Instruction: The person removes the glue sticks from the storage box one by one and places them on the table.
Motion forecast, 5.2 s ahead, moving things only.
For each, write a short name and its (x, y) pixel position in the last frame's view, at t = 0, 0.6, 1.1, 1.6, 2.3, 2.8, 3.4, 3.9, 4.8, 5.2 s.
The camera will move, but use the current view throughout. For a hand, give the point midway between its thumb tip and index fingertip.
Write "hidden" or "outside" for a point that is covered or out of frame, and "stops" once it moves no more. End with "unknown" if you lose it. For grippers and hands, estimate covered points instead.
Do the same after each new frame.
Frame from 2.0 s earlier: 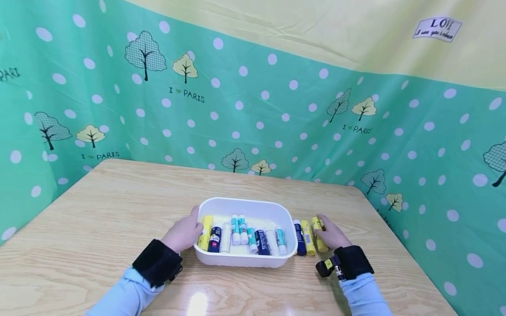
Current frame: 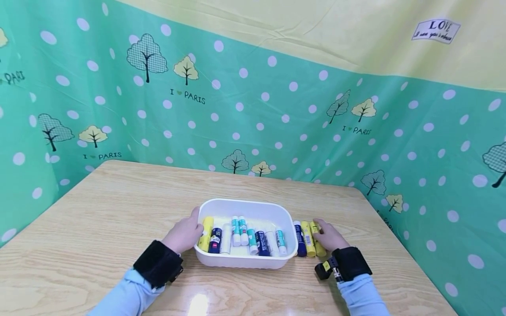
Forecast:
right hand: (313, 228) (314, 223) (310, 212) (286, 209) (220, 208) (201, 230) (199, 236) stops

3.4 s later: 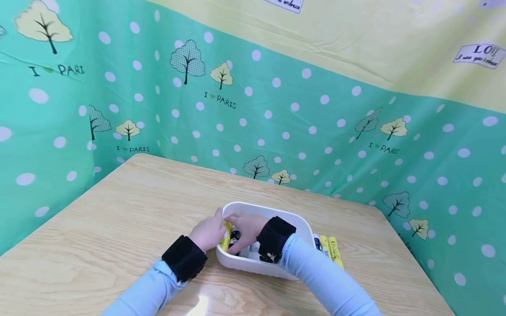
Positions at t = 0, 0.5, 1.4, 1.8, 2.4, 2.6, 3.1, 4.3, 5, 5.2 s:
yellow glue stick: (226, 235) (227, 236) (227, 236) (229, 235) (234, 235) (236, 234) (252, 232) (335, 238) (352, 258) (350, 259)
right hand: (221, 237) (221, 238) (222, 237) (222, 235) (226, 234) (228, 236) (245, 235) (330, 240) (348, 257) (346, 259)

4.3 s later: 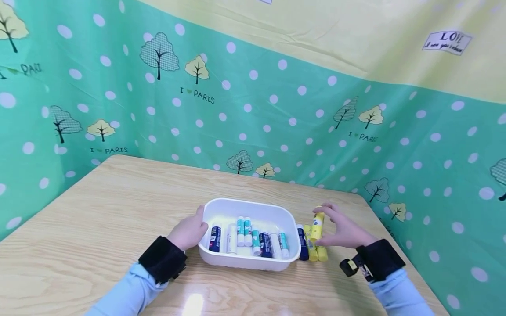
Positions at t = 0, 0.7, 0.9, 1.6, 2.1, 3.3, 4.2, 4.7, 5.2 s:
yellow glue stick: (317, 227) (335, 245) (333, 246) (329, 246) stops
right hand: (312, 230) (330, 245) (329, 247) (324, 247) (324, 246) (325, 247) (328, 231) (324, 208) (272, 190)

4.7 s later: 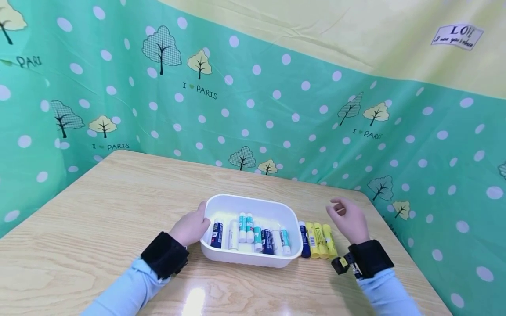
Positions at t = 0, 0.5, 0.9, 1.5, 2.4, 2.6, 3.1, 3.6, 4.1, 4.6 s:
right hand: (327, 205) (275, 187) (241, 186) (218, 210) (210, 225) (206, 227) (208, 232) (209, 236) (207, 222) (211, 217)

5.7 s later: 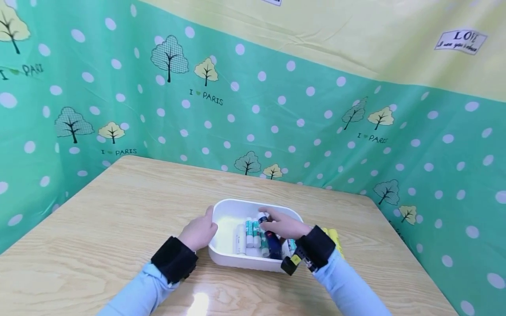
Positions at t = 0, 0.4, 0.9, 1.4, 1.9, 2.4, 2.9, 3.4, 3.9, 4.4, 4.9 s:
dark blue glue stick with red mark: (270, 233) (307, 228) (348, 232) (353, 237) (352, 243) stops
right hand: (257, 218) (298, 214) (339, 216) (347, 225) (344, 233) (342, 235) (341, 235) (340, 235) (340, 235) (340, 228) (329, 216)

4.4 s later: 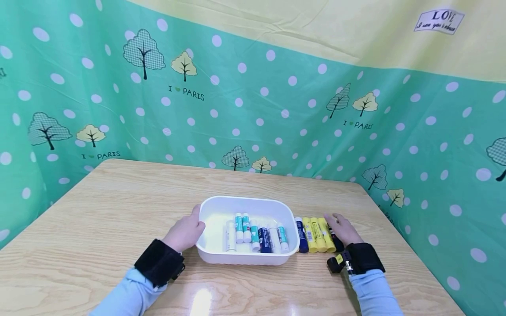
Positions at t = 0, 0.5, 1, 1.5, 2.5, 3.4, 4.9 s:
right hand: (329, 216) (318, 205) (289, 207) (255, 197) (253, 220) (256, 238) (252, 234)

